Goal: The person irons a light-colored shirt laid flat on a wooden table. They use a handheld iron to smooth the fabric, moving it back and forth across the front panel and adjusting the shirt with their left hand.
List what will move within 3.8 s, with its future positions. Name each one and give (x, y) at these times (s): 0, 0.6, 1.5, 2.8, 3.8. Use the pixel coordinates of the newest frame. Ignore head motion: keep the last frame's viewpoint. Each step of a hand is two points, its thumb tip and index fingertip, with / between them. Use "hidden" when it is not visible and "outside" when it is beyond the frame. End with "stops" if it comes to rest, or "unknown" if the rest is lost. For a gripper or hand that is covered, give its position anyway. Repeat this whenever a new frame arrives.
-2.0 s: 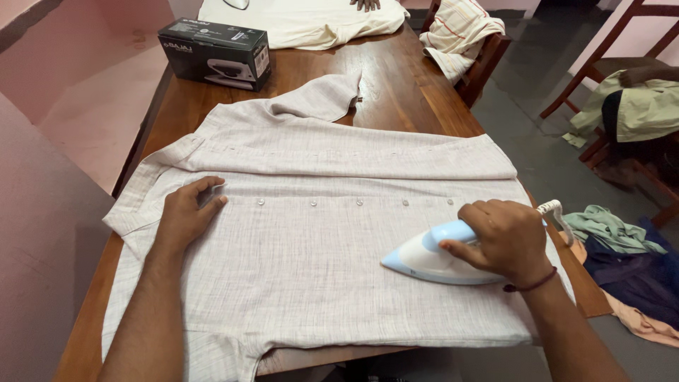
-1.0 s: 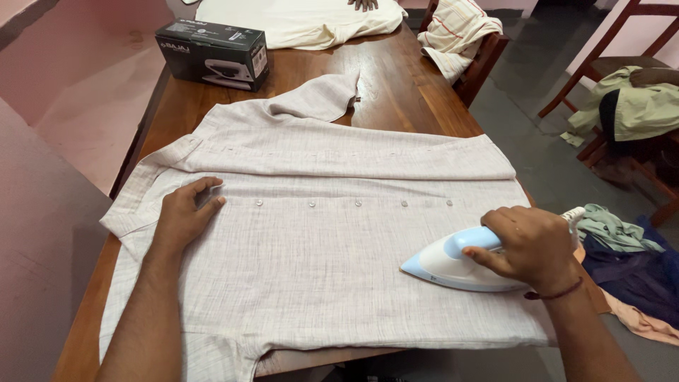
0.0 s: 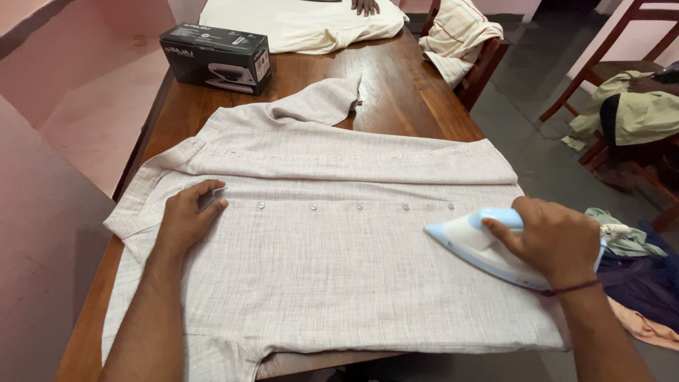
white and blue iron: (496, 249) (502, 266) (272, 239) (262, 276) (300, 264)
light grey button-up shirt: (325, 227) (325, 227) (330, 277) (348, 229) (323, 229)
left hand: (226, 203)/(221, 184) (226, 204)/(221, 185) (169, 172)/(184, 167) (183, 175)/(194, 172) (227, 203)/(224, 188)
right hand: (483, 223)/(523, 222) (491, 240)/(524, 234) (234, 221)/(286, 202) (213, 279)/(267, 250) (258, 257)/(306, 237)

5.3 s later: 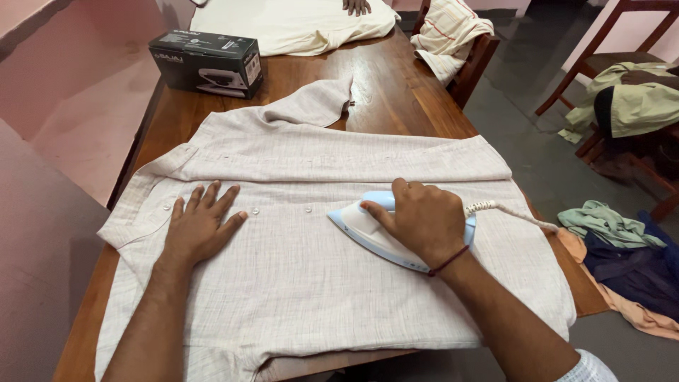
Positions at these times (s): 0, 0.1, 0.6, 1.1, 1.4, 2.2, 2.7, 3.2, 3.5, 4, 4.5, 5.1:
white and blue iron: (393, 236) (392, 237) (363, 235) (223, 259) (222, 258) (216, 253) (215, 252) (219, 252) (220, 253) (250, 254) stops
light grey button-up shirt: (316, 230) (316, 230) (297, 241) (314, 208) (310, 221) (312, 220) (312, 220) (312, 220) (313, 219) (323, 219) (330, 211) (320, 210)
left hand: (246, 216)/(236, 187) (242, 214)/(232, 188) (162, 189)/(159, 175) (143, 207)/(143, 194) (155, 205)/(146, 206) (158, 209)/(141, 213) (157, 211)/(148, 216) (157, 213)/(149, 218) (157, 213)/(149, 218) (157, 213)/(149, 218) (157, 214)/(149, 219) (169, 207)/(164, 191)
right hand: (361, 210)/(406, 211) (365, 216)/(405, 211) (351, 228)/(356, 195) (181, 225)/(200, 197) (180, 216)/(182, 194) (164, 216)/(182, 197) (166, 217)/(181, 199) (168, 221)/(182, 204) (170, 227)/(181, 209) (203, 221)/(216, 206) (212, 219)/(226, 205) (210, 219)/(225, 204)

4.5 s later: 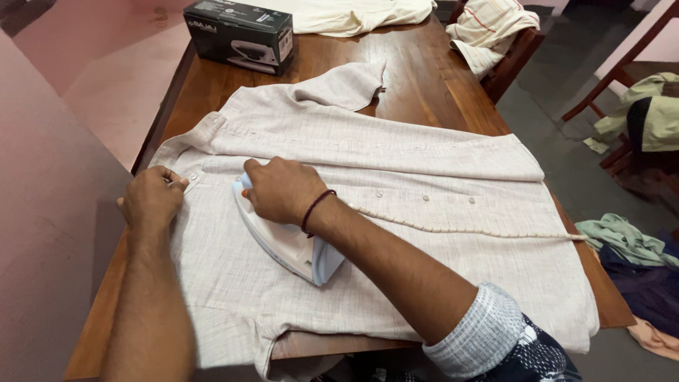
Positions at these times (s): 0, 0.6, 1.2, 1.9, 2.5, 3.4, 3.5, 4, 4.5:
white and blue iron: (284, 230) (281, 230) (292, 230) (280, 220) (281, 228) (306, 241) (307, 240) (324, 241) (336, 239)
light grey button-up shirt: (361, 196) (356, 193) (360, 193) (348, 189) (345, 196) (367, 190) (368, 189) (370, 189) (286, 213)
left hand: (186, 183)/(178, 186) (199, 176)/(196, 160) (222, 179)/(222, 166) stops
right hand: (245, 192)/(258, 179) (243, 192)/(257, 178) (255, 191)/(270, 178) (242, 176)/(263, 170) (242, 188)/(261, 178) (269, 201)/(286, 189) (271, 201)/(287, 188) (293, 200)/(308, 186) (306, 193)/(325, 184)

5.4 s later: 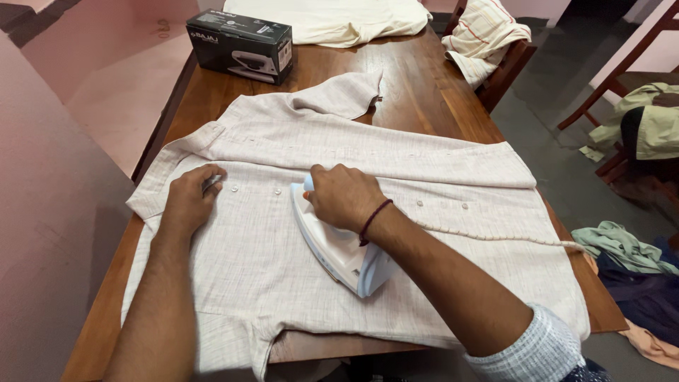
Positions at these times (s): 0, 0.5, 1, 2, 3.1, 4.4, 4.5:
white and blue iron: (337, 238) (330, 237) (333, 236) (347, 248) (380, 251) (393, 241) (393, 241)
light grey button-up shirt: (286, 218) (284, 220) (286, 218) (290, 221) (313, 218) (327, 217) (327, 217)
right hand: (306, 196)/(324, 187) (299, 196)/(316, 186) (303, 194)/(321, 185) (317, 208)/(329, 193) (355, 214)/(359, 193) (369, 198)/(383, 192) (370, 199)/(383, 191)

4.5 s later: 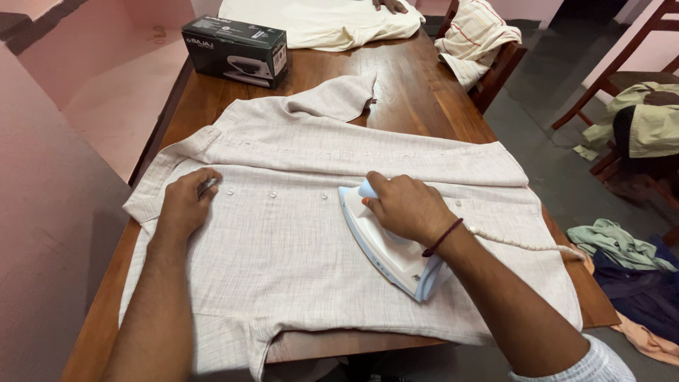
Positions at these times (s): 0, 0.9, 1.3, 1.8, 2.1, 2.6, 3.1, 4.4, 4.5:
white and blue iron: (389, 242) (416, 250) (419, 247) (425, 249) (432, 249) (436, 248) (438, 250) (451, 249) (453, 252)
right hand: (366, 201)/(379, 193) (390, 214)/(392, 192) (395, 212)/(397, 189) (401, 213)/(402, 192) (411, 210)/(413, 192) (414, 206)/(418, 189) (413, 210)/(415, 190) (428, 213)/(428, 191) (430, 218)/(426, 192)

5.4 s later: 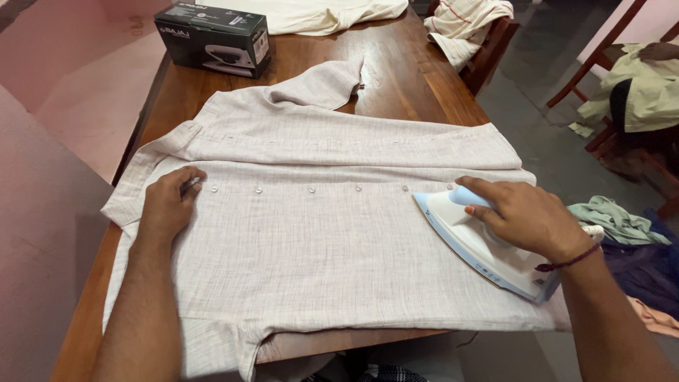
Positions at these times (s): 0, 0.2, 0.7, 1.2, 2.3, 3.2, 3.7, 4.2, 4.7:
white and blue iron: (488, 242) (488, 243) (475, 239) (472, 241) (524, 251) (536, 253) (550, 244) (517, 201) (264, 218)
light grey button-up shirt: (318, 214) (320, 214) (320, 214) (320, 214) (318, 215) (318, 217) (318, 216) (319, 216) (318, 257)
left hand: (201, 185)/(202, 174) (201, 185)/(203, 173) (201, 186)/(202, 174) (201, 184)/(203, 172) (198, 185)/(200, 174) (199, 186)/(201, 175) (199, 187)/(201, 175) (199, 186)/(199, 171) (177, 180)/(177, 159)
right hand: (467, 209)/(463, 181) (470, 208)/(469, 183) (456, 199)/(460, 178) (455, 200)/(459, 180) (509, 207)/(516, 186) (527, 206)/(537, 187) (540, 198)/(554, 185) (505, 188)/(521, 165) (261, 219)/(256, 186)

